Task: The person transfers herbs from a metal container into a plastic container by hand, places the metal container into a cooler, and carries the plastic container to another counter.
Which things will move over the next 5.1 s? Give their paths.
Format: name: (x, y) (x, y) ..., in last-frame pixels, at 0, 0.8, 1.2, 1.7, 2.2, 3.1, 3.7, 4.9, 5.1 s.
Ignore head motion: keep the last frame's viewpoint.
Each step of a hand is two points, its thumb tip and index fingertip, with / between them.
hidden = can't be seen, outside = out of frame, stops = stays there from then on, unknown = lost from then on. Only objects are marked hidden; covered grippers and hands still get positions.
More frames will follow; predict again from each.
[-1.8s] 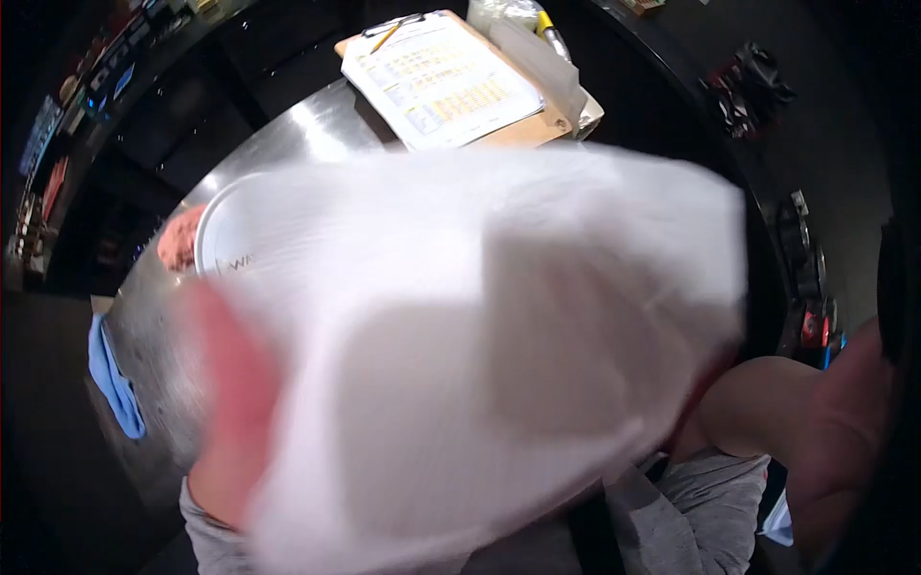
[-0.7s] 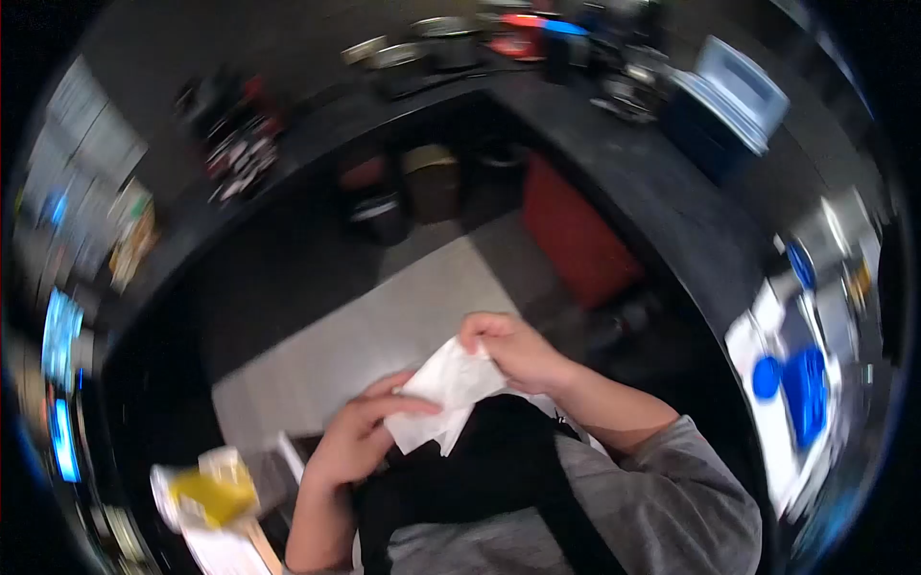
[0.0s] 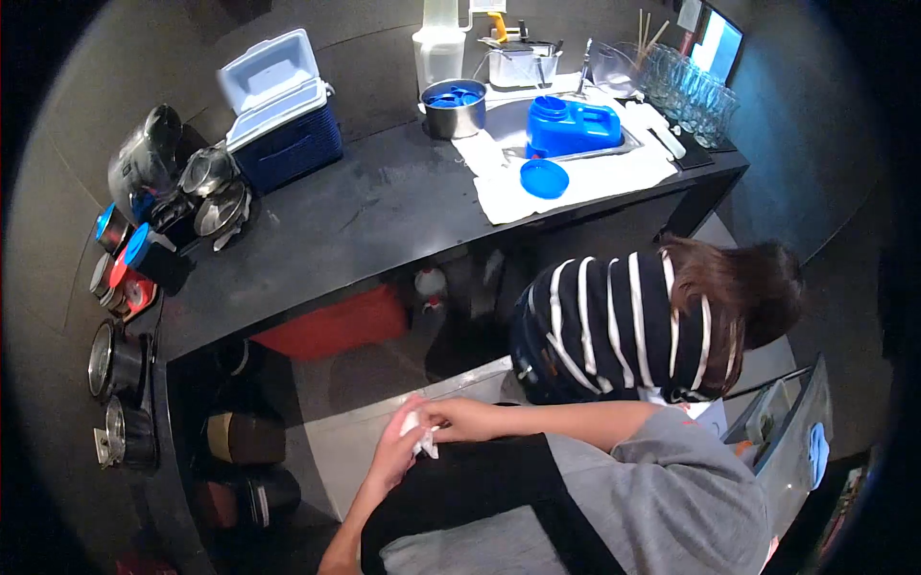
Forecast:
white paper towel: (420, 436) (510, 454) (553, 459) (503, 399) (450, 333) (421, 197) (451, 180) (466, 192) (467, 191)
left hand: (423, 426)/(421, 401) (505, 440)/(508, 438) (560, 473)/(571, 464) (622, 482)/(650, 479) (470, 346)/(476, 315) (425, 197)/(411, 181) (445, 171)/(438, 171) (453, 179)/(458, 191) (454, 179)/(458, 190)
right hand: (427, 437)/(423, 427) (551, 447)/(538, 444) (572, 483)/(565, 477) (607, 498)/(599, 486) (555, 438)/(552, 425) (590, 166)/(586, 166) (604, 130)/(603, 130) (585, 96)/(587, 100) (584, 94)/(587, 99)

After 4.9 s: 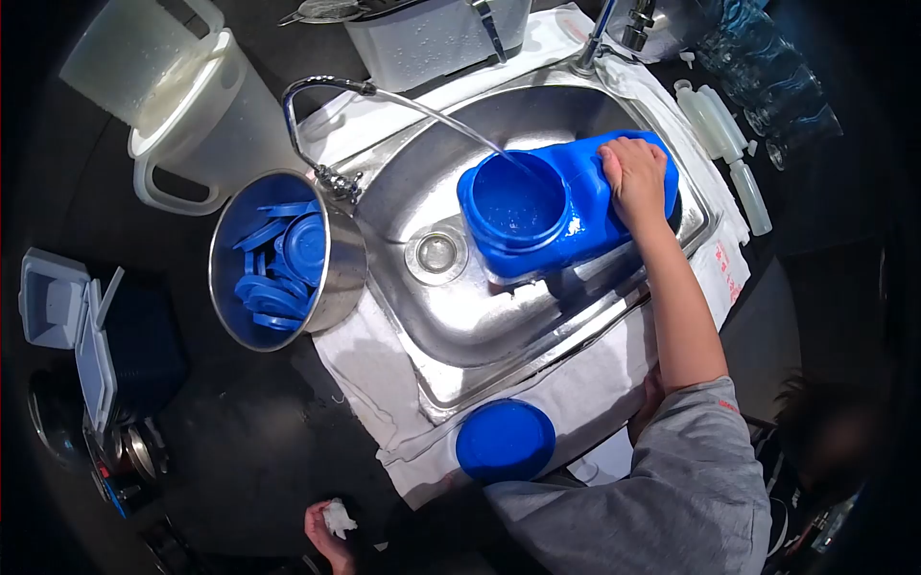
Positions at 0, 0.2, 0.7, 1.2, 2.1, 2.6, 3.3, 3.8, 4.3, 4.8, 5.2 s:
white paper towel: (338, 517) (339, 518) (335, 516) (330, 515) (330, 517) (330, 522) (325, 518) (475, 541) (597, 510) (497, 567) (475, 571)
blue plastic water jug: (566, 206) (565, 194) (562, 190) (562, 197) (557, 185) stops
round metal container of green herbs: hidden hidden hidden hidden hidden hidden (677, 351) (677, 351) (677, 351) (677, 351) (711, 402)
left hand: (312, 511)/(328, 505) (313, 513)/(327, 505) (313, 518)/(320, 506) (309, 517)/(313, 504) (310, 517)/(315, 506) (311, 521)/(315, 510) (310, 521)/(313, 502) (461, 549)/(468, 528) (584, 518)/(606, 504) (493, 566)/(510, 556) (473, 566)/(481, 562)
right hand: (600, 151)/(604, 154) (600, 139)/(604, 142) (596, 136)/(599, 139) (589, 161)/(597, 157) (542, 265)/(545, 261) (523, 317)/(526, 303) (612, 390)/(643, 375) (546, 519)/(564, 507) (610, 487)/(610, 484) (690, 432)/(682, 429) (725, 447)/(710, 434)

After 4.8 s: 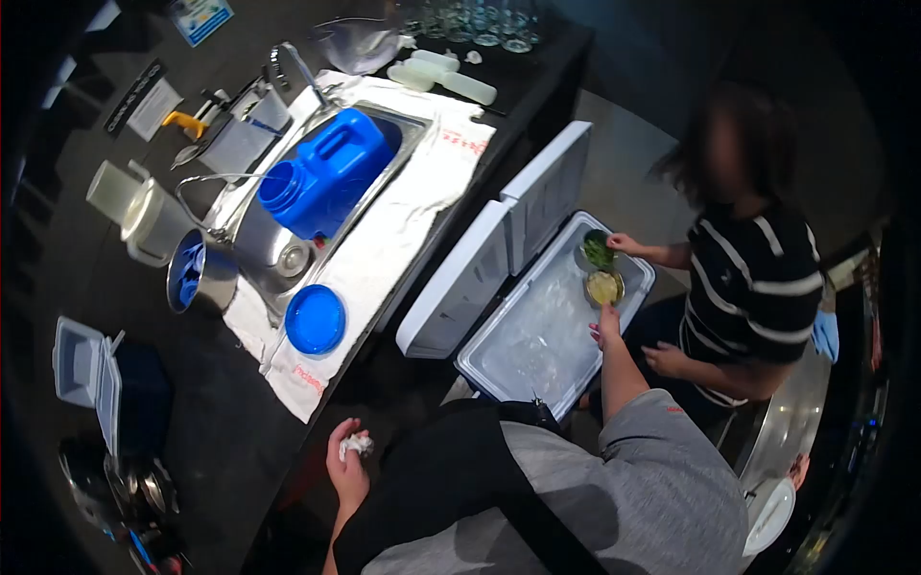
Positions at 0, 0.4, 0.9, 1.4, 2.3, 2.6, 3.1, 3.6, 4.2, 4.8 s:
white paper towel: (355, 446) (360, 472) (369, 464) (296, 472) (274, 477) (275, 465) (274, 446) (263, 441) (267, 439) (272, 434)
round metal container of green herbs: (597, 250) (648, 277) (602, 320) (411, 370) (344, 395) (338, 387) (340, 380) (327, 378) (327, 374) (334, 368)
left hand: (354, 447)/(360, 428) (354, 465)/(360, 459) (359, 437)/(374, 441) (286, 447)/(276, 409) (244, 445)/(249, 430) (243, 433)/(251, 421) (245, 414)/(249, 405) (234, 414)/(240, 399) (238, 410)/(239, 400) (239, 403)/(247, 393)
right hand: (605, 298)/(604, 305) (646, 284)/(633, 289) (583, 348)/(585, 341) (346, 410)/(349, 382) (249, 423)/(240, 413) (241, 394)/(231, 385) (255, 399)/(251, 398) (227, 380)/(214, 374) (249, 400)/(230, 381) (239, 378)/(216, 360)

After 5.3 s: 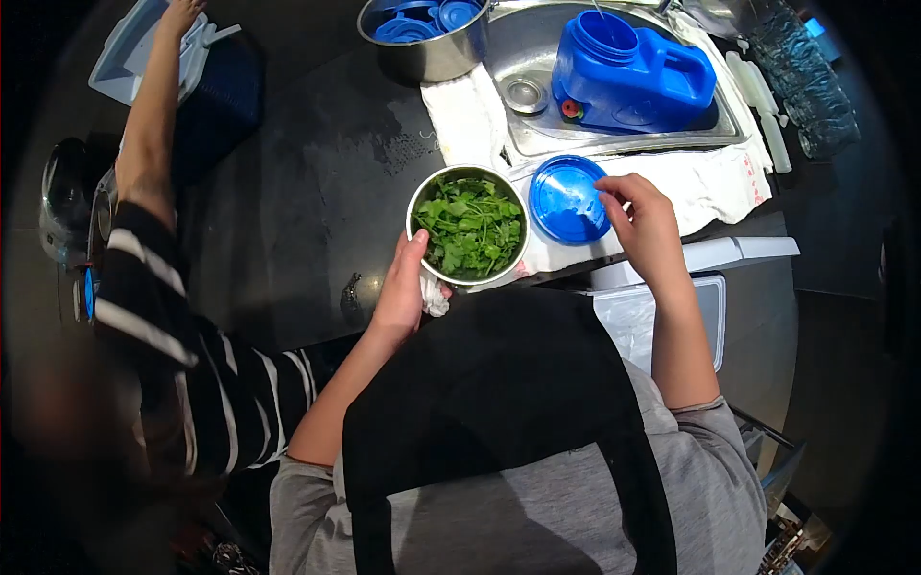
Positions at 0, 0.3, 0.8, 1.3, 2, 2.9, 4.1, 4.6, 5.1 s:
white paper towel: (433, 296) (432, 290) (464, 289) (467, 288) hidden hidden (361, 289) (434, 335) (642, 446)
round metal container of green herbs: (468, 227) (461, 212) (497, 217) (472, 213) (467, 209) (472, 207) (354, 209) (451, 257) (687, 409)
left hand: (416, 228)/(440, 231) (407, 218)/(450, 233) (446, 216)/(463, 224) (425, 226)/(460, 221) (425, 212)/(449, 208) (428, 203)/(452, 211) (312, 243)/(349, 227) (401, 280)/(444, 278) (662, 430)/(671, 414)
right hand: (603, 198)/(600, 189) (621, 215)/(623, 203) (561, 218)/(557, 191) (641, 202)/(648, 173) (670, 201)/(673, 184) (671, 199)/(669, 185) (377, 307)/(326, 247) (557, 424)/(579, 385) (665, 538)/(678, 529)

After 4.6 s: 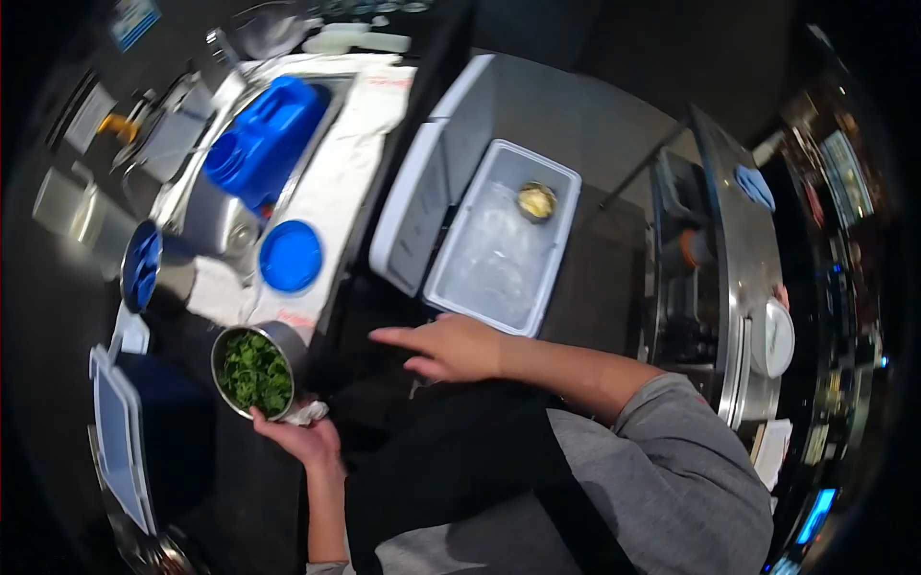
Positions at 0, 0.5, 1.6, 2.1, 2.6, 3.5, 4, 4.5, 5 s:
white paper towel: (305, 414) (503, 299) (605, 94) (587, 48) (558, 16) outside outside outside outside
round metal container of green herbs: (259, 369) (466, 246) (589, 71) (571, 35) (550, 6) outside outside outside outside
left hand: (251, 408)/(272, 382) (465, 280)/(476, 261) (585, 70)/(589, 77) (567, 33)/(573, 39) (545, 1)/(538, 7) outside outside outside outside
right hand: (421, 369)/(386, 336) (687, 293)/(687, 275) (694, 122)/(692, 116) (656, 77)/(653, 73) (583, 17)/(576, 13) outside outside outside outside

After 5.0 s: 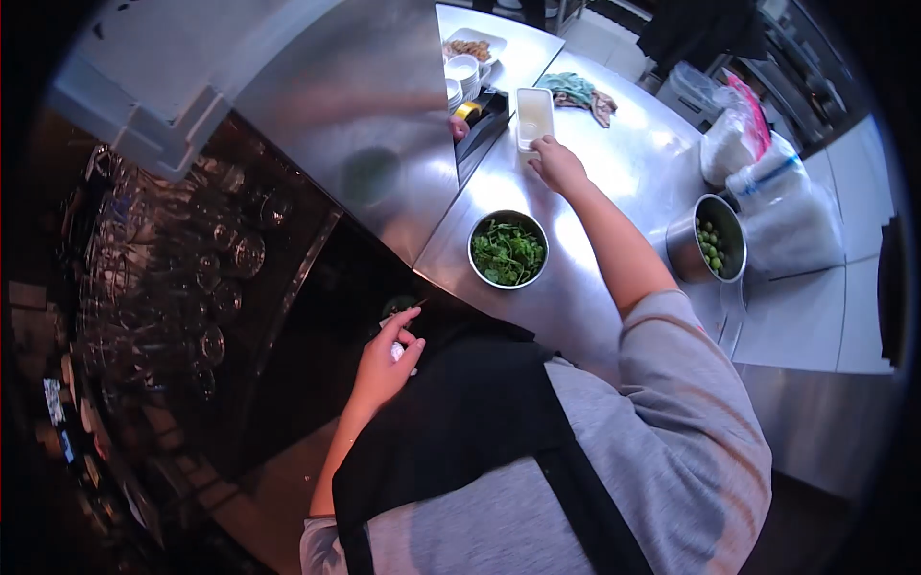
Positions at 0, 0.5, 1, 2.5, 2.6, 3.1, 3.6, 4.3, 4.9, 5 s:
white paper towel: (399, 352) (442, 319) (439, 319) (471, 250) (476, 251) (474, 253) (474, 249) hidden hidden hidden
small rectangular white plastic container: (534, 118) (537, 196) stops
handful of green herb sprigs: hidden hidden (511, 226) (513, 226) (516, 224) (542, 196) stops
left hand: (419, 343)/(415, 312) (461, 312)/(459, 280) (459, 310)/(456, 280) (497, 257)/(481, 225) (501, 259)/(486, 226) (495, 258)/(485, 231) (491, 248)/(485, 246) (495, 236)/(464, 196) (491, 260)/(461, 237) (490, 258)/(460, 237)
right hand: (533, 161)/(535, 150) (518, 253)/(516, 229) (530, 238)/(524, 223) (538, 225)/(530, 214) (543, 219)/(535, 208) (566, 193)/(562, 182) (561, 203)/(562, 198) (527, 207)/(521, 208) (559, 210)/(555, 186) (565, 205)/(561, 171)

